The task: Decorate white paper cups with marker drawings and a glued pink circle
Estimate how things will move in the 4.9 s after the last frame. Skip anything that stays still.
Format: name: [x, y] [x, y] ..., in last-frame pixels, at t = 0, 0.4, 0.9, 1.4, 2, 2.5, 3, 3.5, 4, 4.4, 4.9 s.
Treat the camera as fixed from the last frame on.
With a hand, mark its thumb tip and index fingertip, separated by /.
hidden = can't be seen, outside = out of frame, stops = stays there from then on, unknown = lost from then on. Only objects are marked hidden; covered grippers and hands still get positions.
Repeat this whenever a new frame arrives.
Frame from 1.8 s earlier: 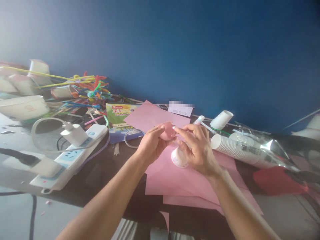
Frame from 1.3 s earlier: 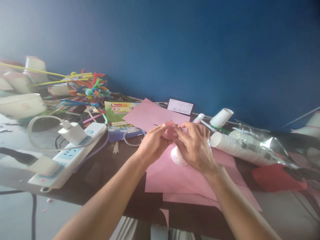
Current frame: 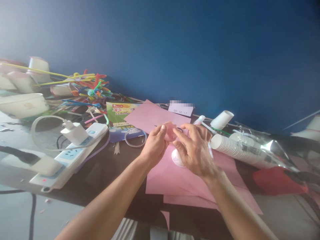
pink paper circle: [170, 132] [169, 131] [169, 132] [168, 131] [169, 132] [170, 134] [170, 133] [170, 133] [172, 137] [177, 140] [182, 132]
left hand: [168, 123]/[174, 124] [166, 123]/[173, 123] [165, 123]/[171, 121] [164, 123]/[170, 122] [166, 123]/[173, 124] [167, 126]/[174, 127] [169, 126]/[176, 128] [171, 127]/[178, 130] [170, 128]/[177, 130] [177, 131]/[183, 130] [179, 130]/[186, 130]
right hand: [174, 142]/[173, 130] [173, 142]/[171, 136] [173, 142]/[171, 133] [179, 140]/[172, 132] [172, 142]/[170, 135] [185, 138]/[176, 128] [174, 141]/[173, 131] [173, 141]/[171, 132] [191, 134]/[180, 131] [186, 133]/[186, 118] [193, 131]/[206, 114]

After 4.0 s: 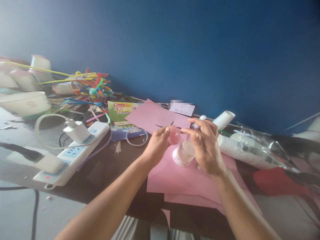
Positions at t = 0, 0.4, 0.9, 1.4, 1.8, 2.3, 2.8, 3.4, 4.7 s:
pink paper circle: [174, 136] [178, 139] [183, 131] [173, 131] [173, 129] [176, 129] [185, 136] [214, 128] [188, 150]
left hand: [172, 127]/[179, 130] [178, 131]/[184, 129] [181, 129]/[188, 130] [171, 127]/[173, 133] [170, 126]/[171, 130] [171, 126]/[175, 130] [181, 130]/[186, 142] [178, 130]/[182, 129] [190, 164]/[188, 149]
right hand: [193, 133]/[182, 130] [188, 133]/[187, 118] [195, 130]/[208, 113] [181, 138]/[176, 133] [180, 138]/[177, 136] [196, 130]/[192, 119] unknown

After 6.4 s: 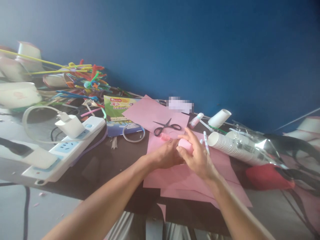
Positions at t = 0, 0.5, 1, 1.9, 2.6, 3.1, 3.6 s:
pink paper circle: [185, 145] [186, 144] [188, 144] [189, 144] [193, 144] [195, 145] hidden
left hand: [184, 158]/[187, 155] [182, 156]/[184, 150] [185, 160]/[185, 147] [184, 158]/[186, 149] [185, 159]/[182, 147] unknown
right hand: [179, 147]/[185, 128] [185, 145]/[196, 123] [182, 148]/[191, 126] [182, 149]/[192, 125] [190, 148]/[201, 122] [184, 148]/[194, 124] [210, 139]/[215, 121]

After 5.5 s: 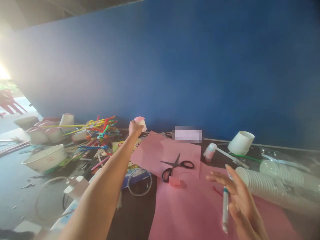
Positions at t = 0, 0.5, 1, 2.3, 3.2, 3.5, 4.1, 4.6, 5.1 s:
pink paper circle: [139, 119] [145, 125] stops
black scissors: [176, 166] [176, 166] [176, 166] [176, 166] [176, 166] [180, 167] [193, 171] [213, 187] [207, 188]
left hand: [143, 126]/[136, 122] [144, 133]/[142, 132] [167, 158]/[169, 162] unknown

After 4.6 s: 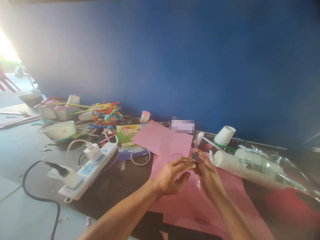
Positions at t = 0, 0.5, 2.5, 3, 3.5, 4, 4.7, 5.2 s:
white paper cup: [225, 135] [225, 135] [237, 119] [200, 130] [189, 160] [166, 144] [172, 147] [177, 154]
black scissors: [195, 157] [191, 160] hidden [188, 162] stops
white marker with teal band: [199, 184] [199, 184] [199, 184] [199, 184] [199, 184] [199, 184] [199, 184] [202, 174]
left hand: [187, 173]/[197, 167] [170, 153]/[174, 155] [245, 111]/[236, 107] [194, 114]/[196, 121] [180, 147]/[187, 148] [163, 139]/[167, 137] [170, 143]/[173, 141] [179, 149]/[181, 148]
right hand: [194, 158]/[194, 149] [191, 162]/[194, 149] [193, 159]/[191, 151] [214, 150]/[216, 142] [193, 162]/[201, 145] [215, 155]/[223, 141] [222, 148]/[220, 157] [211, 169]/[200, 164]

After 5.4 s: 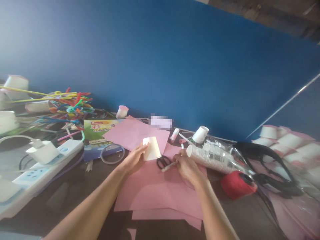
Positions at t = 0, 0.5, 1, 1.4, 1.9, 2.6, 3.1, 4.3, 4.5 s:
white paper cup: [151, 149] [151, 159] [146, 149] [148, 147] [144, 145] [140, 142] [146, 149] [159, 157] [161, 156]
white marker with teal band: [170, 166] [167, 163] [161, 165] [159, 162] [158, 167] [169, 159] hidden [186, 163] [186, 165]
left hand: [150, 144]/[155, 144] [147, 148]/[160, 148] [141, 138]/[154, 142] [143, 139]/[153, 141] [136, 136]/[147, 135] [134, 134]/[143, 133] [142, 140]/[155, 142] [159, 154]/[167, 149] [159, 154]/[165, 146]
right hand: [180, 161]/[174, 163] [164, 155]/[162, 160] [158, 159]/[160, 170] [158, 163]/[162, 172] [154, 160]/[158, 176] [166, 158]/[167, 165] [164, 155]/[161, 165] [174, 156]/[171, 152] [173, 158]/[168, 154]

